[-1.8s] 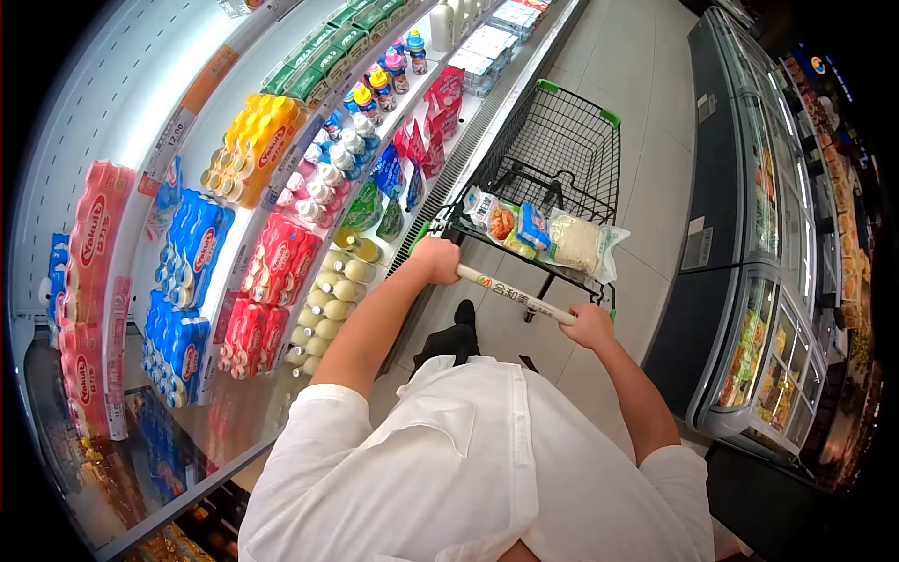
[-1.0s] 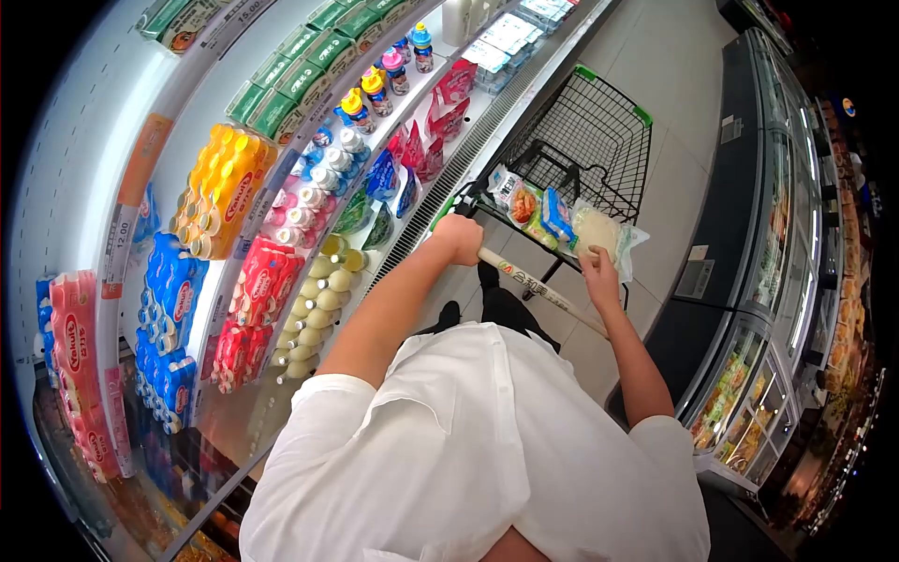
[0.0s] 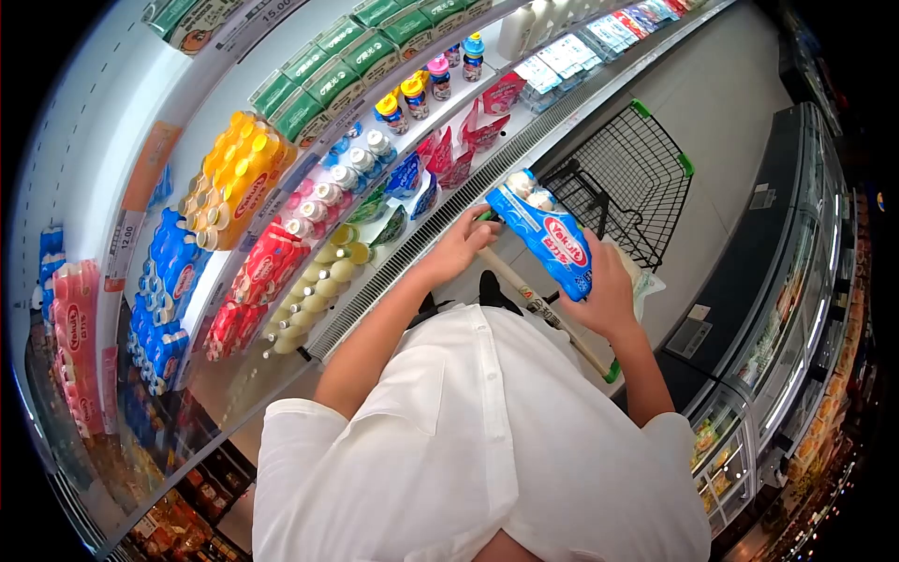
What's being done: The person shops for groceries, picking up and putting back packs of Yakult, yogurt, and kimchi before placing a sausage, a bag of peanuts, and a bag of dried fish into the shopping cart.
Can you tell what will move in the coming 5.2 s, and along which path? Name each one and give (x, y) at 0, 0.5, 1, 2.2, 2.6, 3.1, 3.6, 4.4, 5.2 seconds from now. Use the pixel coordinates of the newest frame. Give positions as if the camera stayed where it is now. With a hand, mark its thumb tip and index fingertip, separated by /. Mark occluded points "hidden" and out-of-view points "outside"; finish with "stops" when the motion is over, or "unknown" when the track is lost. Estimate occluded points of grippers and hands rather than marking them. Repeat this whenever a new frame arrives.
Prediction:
blue Yakult multipack: (542, 236) (372, 254) (204, 292) (194, 290) stops
green Yakult multipack: (560, 256) (560, 256) (560, 256) (560, 256) (560, 256) (573, 251) (573, 239) (358, 276) (96, 174)
left hand: (492, 227)/(492, 211) (301, 286)/(310, 268) (183, 353)/(164, 343) (178, 339)/(158, 329) (220, 312)/(199, 301) (429, 291)/(428, 264) (434, 290)/(430, 267) (297, 298)/(283, 269) (74, 256)/(63, 235)
right hand: (568, 288)/(586, 230) (383, 295)/(364, 225) (204, 303)/(184, 278) (227, 287)/(200, 270) (515, 260)/(518, 248) (561, 245)/(585, 257) (580, 247)/(579, 259) (426, 285)/(406, 239) (129, 114)/(125, 75)

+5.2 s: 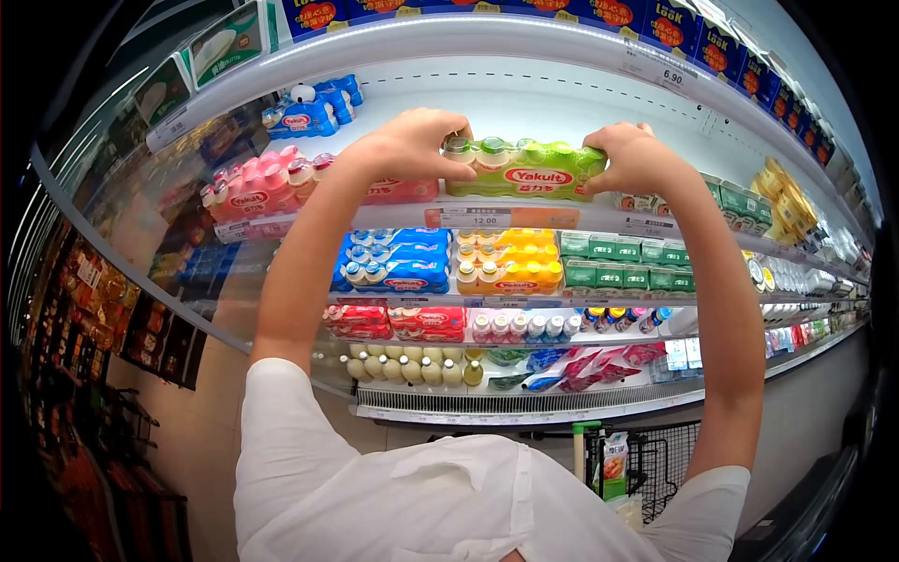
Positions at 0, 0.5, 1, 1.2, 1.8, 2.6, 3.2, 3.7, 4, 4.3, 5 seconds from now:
black wire shopping cart with green corners: (649, 464) (649, 464) (649, 464) (654, 477) (656, 483) (673, 468) (697, 461) (722, 445) (730, 441) (734, 440) (755, 446)
left hand: (468, 175)/(461, 146) (460, 183)/(449, 162) (551, 396)/(561, 382) (566, 444)/(586, 434) (568, 453)/(571, 443) (596, 454)/(601, 448) (632, 482)/(655, 463) (698, 437)/(701, 429) (742, 375)/(743, 366) (776, 307)/(778, 283) (758, 290)/(758, 261)
right hand: (589, 194)/(594, 162) (592, 204)/(587, 164) (639, 394)/(651, 384) (589, 496)/(605, 494) (571, 544)/(583, 543) (603, 543)/(612, 542) (642, 532)/(646, 536) (673, 492)/(687, 484) (686, 450)/(700, 439) (701, 440)/(711, 436) (754, 294)/(756, 267)

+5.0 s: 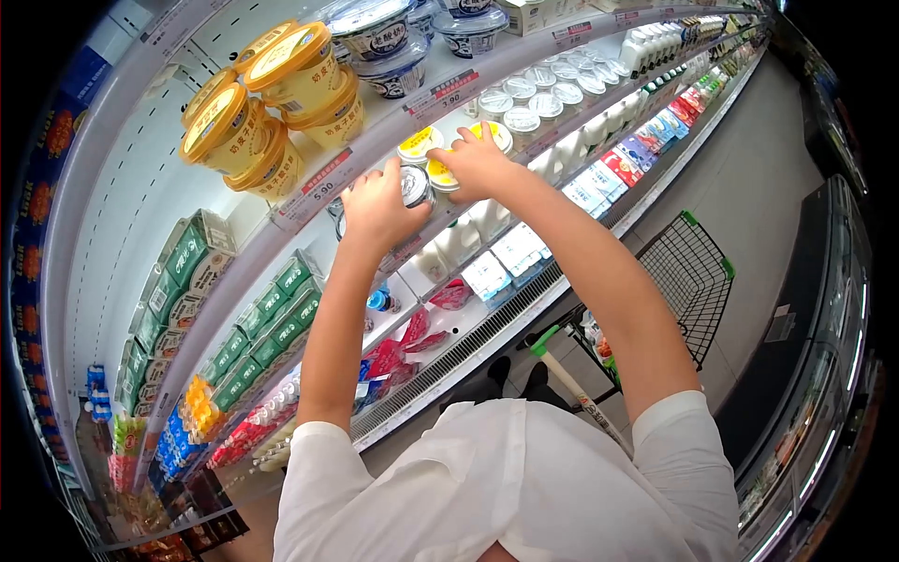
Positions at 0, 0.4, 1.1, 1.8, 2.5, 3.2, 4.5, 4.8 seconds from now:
black wire shopping cart with green corners: (677, 295) (677, 295) (677, 295) (677, 295) (677, 295) (676, 327) stops
yogurt cup with yellow lid: (447, 171) (530, 204) (646, 343) (659, 348) stops
yogurt cup with silver-white lid and dark rim: (406, 188) (441, 223) (607, 335) (659, 344) (657, 347) (668, 340) stops
kimchi pouch: (596, 337) (596, 337) (596, 337) (596, 337) (596, 337) (614, 326) (663, 319) (706, 319)
left hand: (427, 208)/(398, 165) (458, 248)/(449, 188) (603, 355)/(616, 315) (649, 357)/(665, 328) (640, 356)/(663, 331) (629, 324)/(613, 322) (619, 307)/(613, 310) (632, 313)/(627, 303)
right hand: (458, 195)/(434, 154) (506, 228)/(538, 181) (639, 350)/(649, 331) (649, 404)/(666, 394) (637, 435)/(658, 424) (637, 436)/(645, 440) stops

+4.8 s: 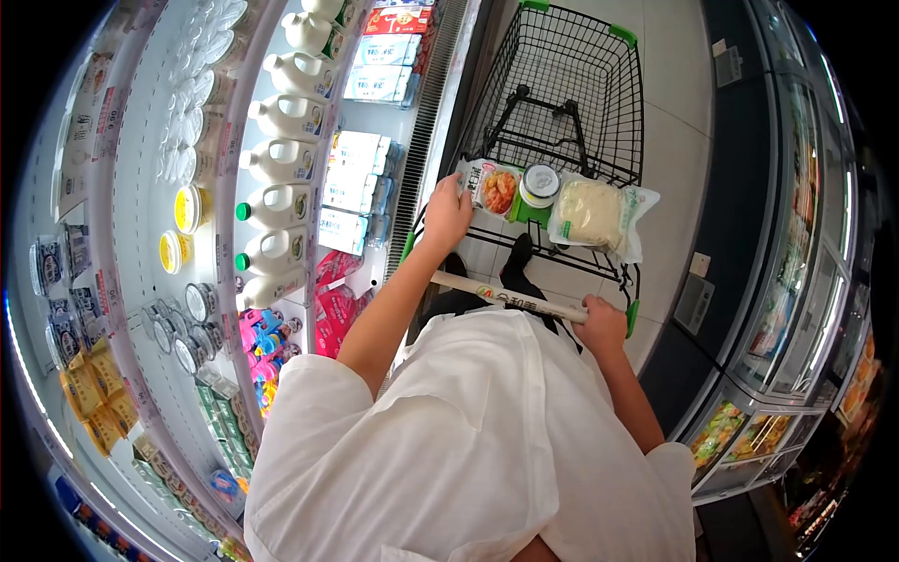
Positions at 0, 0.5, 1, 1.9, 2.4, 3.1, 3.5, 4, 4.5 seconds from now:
black wire shopping cart with green corners: (551, 152) (558, 125) (574, 92) outside outside outside outside hidden hidden
kimchi pouch: (490, 188) (641, 196) stops
left hand: (465, 187)/(458, 177) (460, 283)/(445, 258) (469, 224)/(459, 214) (526, 32)/(513, 30) outside outside outside unknown
right hand: (575, 313)/(587, 307) (581, 304)/(596, 296) (610, 267)/(620, 266) (650, 83)/(663, 90) (667, 15)/(679, 23) outside outside unknown

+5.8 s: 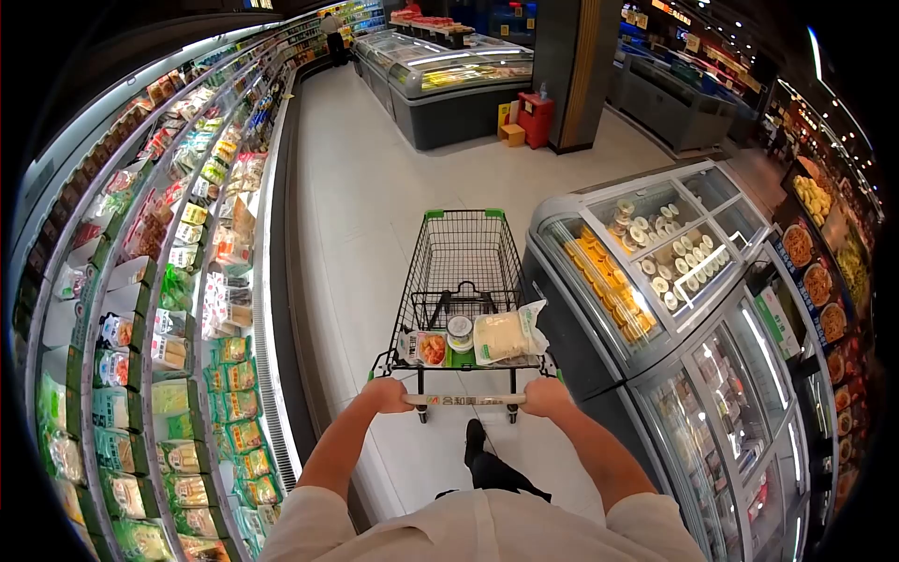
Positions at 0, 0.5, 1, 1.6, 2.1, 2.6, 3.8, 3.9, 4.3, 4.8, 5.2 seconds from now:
black wire shopping cart with green corners: (465, 301) (450, 190) (437, 129) (435, 94) (412, 80) (374, 78) (338, 73) (333, 74) (321, 78) (309, 79) (303, 82)
left hand: (412, 409)/(398, 406) (404, 296)/(394, 297) (399, 210)/(391, 212) (405, 155)/(398, 158) (401, 133)/(394, 139) (391, 117)/(388, 125) (369, 87)/(371, 91) (365, 85)/(367, 90) (347, 85)/(350, 88) (330, 87)/(333, 90) (326, 89)/(330, 92)
right hand: (524, 406)/(534, 400) (502, 295)/(512, 295) (478, 212)/(487, 213) (467, 155)/(476, 158) (453, 123)/(459, 124) (426, 103)/(425, 102) (368, 87)/(356, 85) (361, 87)/(351, 85) (349, 88)/(337, 88) (332, 88)/(322, 91) (325, 90)/(320, 93)

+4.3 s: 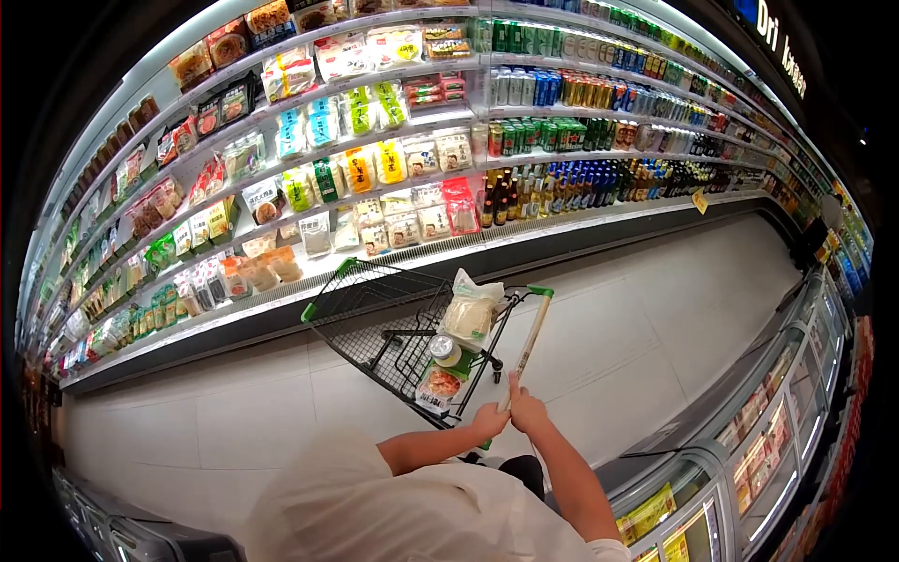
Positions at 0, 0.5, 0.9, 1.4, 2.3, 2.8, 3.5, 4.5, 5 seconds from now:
black wire shopping cart with green corners: (414, 341) (412, 317) (405, 320) (391, 320) (382, 326) (372, 332) (351, 341) (300, 347) (300, 347)
clear bag of pale noodles with green print: (471, 312) (471, 312) (471, 312) (471, 312) (471, 312) (471, 312) (367, 285) (292, 227) (334, 232)
left hand: (512, 408)/(504, 418) (531, 346)/(522, 360) (524, 337)/(516, 351) (505, 304)/(499, 319) (487, 282)/(481, 296) (471, 283)/(468, 300) (436, 287)/(433, 306) (346, 280)/(346, 288) (308, 218)/(307, 214)
right hand: (512, 413)/(514, 374) (537, 354)/(515, 327) (530, 332)/(500, 323) (504, 268)/(478, 262) (468, 231)/(445, 226) (456, 233)/(433, 231) (369, 248)/(369, 245) (295, 195)/(301, 197) (325, 204)/(327, 203)

